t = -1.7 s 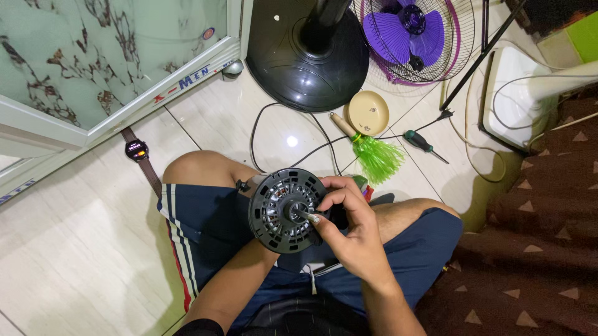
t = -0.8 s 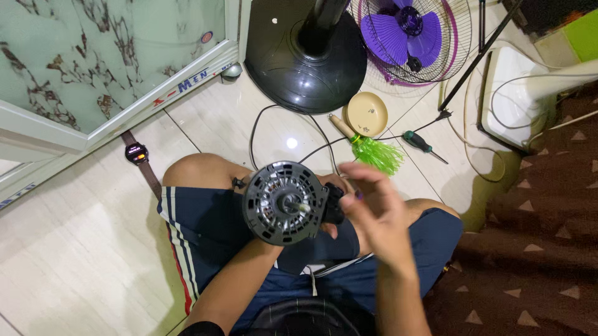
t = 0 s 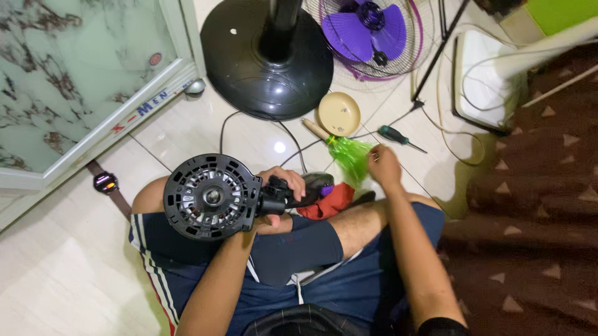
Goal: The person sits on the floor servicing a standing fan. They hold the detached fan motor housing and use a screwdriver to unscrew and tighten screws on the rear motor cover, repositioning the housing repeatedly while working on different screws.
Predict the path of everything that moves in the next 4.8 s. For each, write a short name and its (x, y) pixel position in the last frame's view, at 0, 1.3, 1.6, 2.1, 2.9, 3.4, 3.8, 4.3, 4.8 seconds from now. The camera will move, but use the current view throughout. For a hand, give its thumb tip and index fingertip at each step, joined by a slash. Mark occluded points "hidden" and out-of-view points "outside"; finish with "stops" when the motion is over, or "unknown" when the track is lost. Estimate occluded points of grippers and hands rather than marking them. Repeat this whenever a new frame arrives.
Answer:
black fan motor housing: (212, 197) (250, 202) (250, 200) (254, 202) (256, 204) (256, 200) (257, 198) (269, 206) (260, 204)
green and black screwdriver: (400, 138) (403, 214) (395, 218) (386, 217) (366, 215) (343, 215) (352, 227) (367, 237) (355, 251)
left hand: (285, 231)/(299, 185) (312, 237)/(317, 193) (317, 238)/(320, 189) (319, 238)/(323, 194) (317, 237)/(318, 197) (319, 234)/(320, 193) (317, 231)/(318, 192) (332, 240)/(325, 199) (325, 236)/(323, 195)
right hand: (367, 149)/(369, 144) (395, 237)/(437, 195) (390, 247)/(429, 201) (378, 245)/(414, 200) (333, 230)/(407, 179) (339, 250)/(357, 200) (343, 270)/(375, 213) (369, 283)/(392, 238) (359, 299)/(382, 254)

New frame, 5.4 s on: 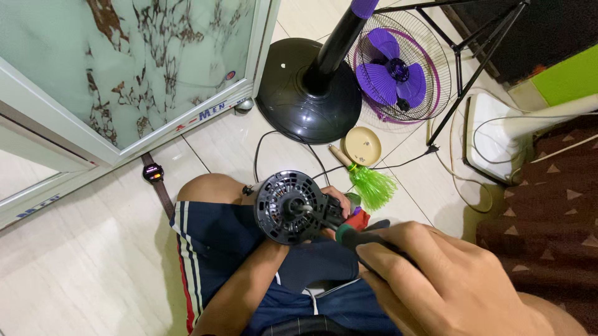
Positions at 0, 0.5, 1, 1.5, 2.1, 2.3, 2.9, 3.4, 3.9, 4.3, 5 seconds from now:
black fan motor housing: (289, 206) (293, 212) (296, 216) (290, 211) (278, 188) (277, 163) (312, 126) (322, 139) (320, 141) (314, 139) (310, 145)
green and black screwdriver: (363, 242) (370, 250) (375, 236) (370, 242) (397, 230) (420, 215) (436, 204) (454, 228) (478, 234) (468, 226) (465, 229)
left hand: (338, 242)/(345, 206) (345, 249)/(347, 213) (349, 253)/(351, 218) (343, 245)/(344, 211) (325, 223)/(330, 191) (311, 195)/(320, 170) (321, 193)/(333, 169) (329, 204)/(339, 187) (330, 201)/(330, 186) (329, 202)/(330, 185) (327, 208)/(329, 188)
right hand: (365, 275)/(376, 242) (379, 285)/(412, 248) (396, 262)/(403, 225) (374, 278)/(396, 231) (407, 253)/(431, 217) (435, 237)/(456, 208) (442, 228)/(483, 215) (459, 257)/(498, 237) (495, 256)/(521, 243) (486, 246)/(513, 230) (467, 248)/(519, 235)

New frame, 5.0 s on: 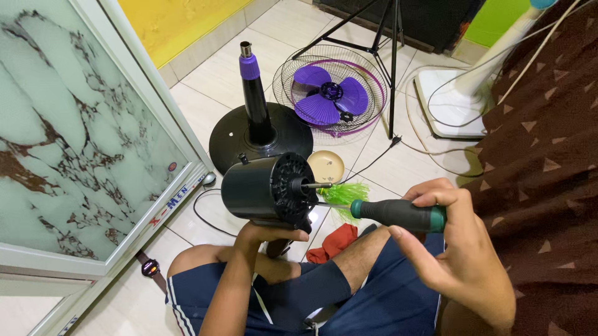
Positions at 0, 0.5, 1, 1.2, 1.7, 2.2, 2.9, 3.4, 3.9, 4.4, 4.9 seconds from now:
black fan motor housing: (268, 189) (257, 195) (256, 192) (257, 191) (265, 191) (258, 193) (258, 188) (262, 197) (248, 194) stops
green and black screwdriver: (383, 212) (373, 214) (367, 205) (369, 201) (383, 194) (376, 197) (370, 198) (373, 197) (358, 199) (351, 196) (342, 194)
left hand: (304, 238)/(303, 218) (296, 237)/(294, 216) (298, 234)/(295, 218) (299, 233)/(296, 218) (304, 236)/(304, 217) (302, 235)/(299, 219) (302, 229)/(300, 215) (304, 234)/(302, 219) (293, 232)/(290, 215) (292, 232)/(289, 212) (296, 230)/(293, 217)
right hand: (396, 229)/(425, 198) (387, 218)/(407, 198) (384, 208)/(395, 183) (399, 211)/(405, 179) (409, 188)/(415, 178) (402, 193)/(407, 178) (385, 196)/(388, 181) (387, 193)/(404, 172) (377, 206)/(388, 181) (375, 194)/(381, 169) (367, 203)/(368, 163)

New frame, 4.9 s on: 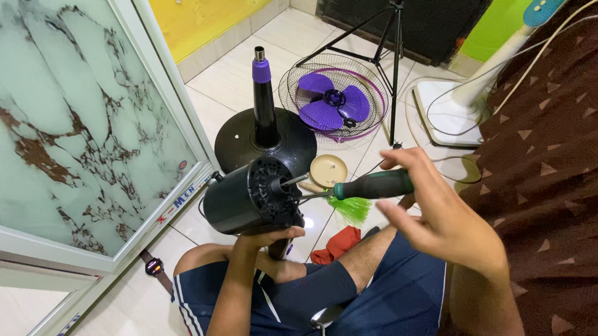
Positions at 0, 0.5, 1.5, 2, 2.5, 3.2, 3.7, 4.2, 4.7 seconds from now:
black fan motor housing: (252, 196) (246, 197) (235, 203) (213, 225) (227, 232) (262, 203) (270, 203) stops
green and black screwdriver: (361, 189) (352, 198) (317, 208) (322, 234) stops
small silver screw: hidden hidden hidden hidden hidden (306, 185) (303, 193) (299, 181) (292, 178)
left hand: (302, 231)/(298, 218) (296, 229)/(290, 207) (277, 236)/(280, 216) (267, 252)/(281, 246) (269, 264)/(285, 244) (288, 256)/(295, 236) (297, 244)/(295, 232) (296, 245)/(298, 240) (296, 240)/(296, 234)
right hand: (381, 199)/(383, 161) (360, 212)/(371, 186) (317, 214)/(320, 206) (329, 171)/(330, 163) (330, 168)/(332, 165) (308, 186)/(309, 184) (306, 194)/(307, 189) (304, 186)/(305, 178) (298, 183)/(297, 173)

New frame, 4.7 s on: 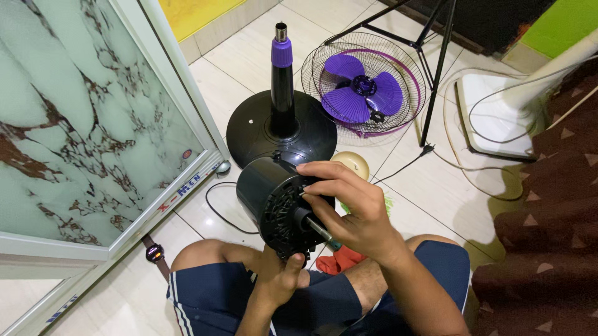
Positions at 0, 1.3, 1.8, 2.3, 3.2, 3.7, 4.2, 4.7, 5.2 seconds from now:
black fan motor housing: (281, 203) (291, 203) (295, 205) (297, 204) (294, 206) (292, 206) (294, 204) (295, 204) (294, 198)
left hand: (302, 254)/(303, 240) (307, 253)/(302, 226) (309, 254)/(300, 224) (310, 255)/(302, 226) (307, 255)/(306, 244) (305, 256)/(304, 245) (306, 251)/(308, 243) (307, 252)/(310, 245) (313, 251)/(308, 232)
right hand: (310, 198)/(310, 189) (314, 208)/(313, 199) (319, 207)/(318, 200) (316, 211)/(309, 183) (309, 212)/(298, 183) (307, 206)/(294, 178) (309, 203)/(297, 175) (308, 199)/(294, 174) (306, 193)/(294, 171)

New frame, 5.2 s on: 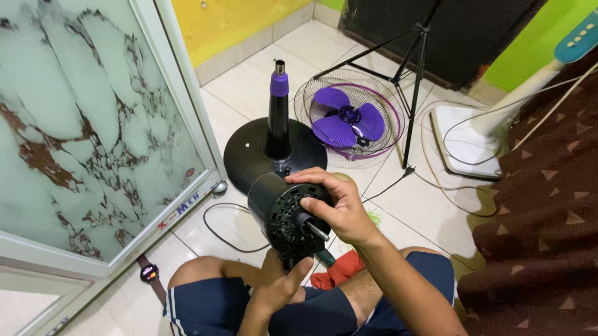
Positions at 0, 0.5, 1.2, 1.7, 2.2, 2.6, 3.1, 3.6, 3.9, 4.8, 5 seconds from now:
black fan motor housing: (291, 214) (288, 209) (289, 208) (279, 210) (275, 214) (276, 215) (278, 218) (283, 219) (286, 219) (285, 209) (277, 203)
green and black screwdriver: (324, 257) (324, 257) (321, 251) (371, 214) (384, 269) (370, 260) (372, 263) (377, 267) (382, 264) (373, 248) (363, 233)
left hand: (310, 263)/(303, 247) (307, 252)/(307, 247) (310, 252)/(309, 240) (304, 253)/(302, 243) (306, 273)/(302, 254) (301, 259)/(296, 251) (305, 260)/(304, 247) (311, 262)/(309, 248) (316, 261)/(313, 249) (312, 249)/(309, 235) (305, 241)/(303, 240)
right hand: (304, 204)/(293, 184) (305, 197)/(294, 167) (308, 261)/(320, 247) (377, 228)/(378, 216) (413, 300)/(428, 268) (394, 290)/(409, 257) (396, 292)/(409, 257) (400, 296)/(407, 264) (398, 303)/(433, 267) (387, 279)/(417, 249) (368, 259)/(400, 233)

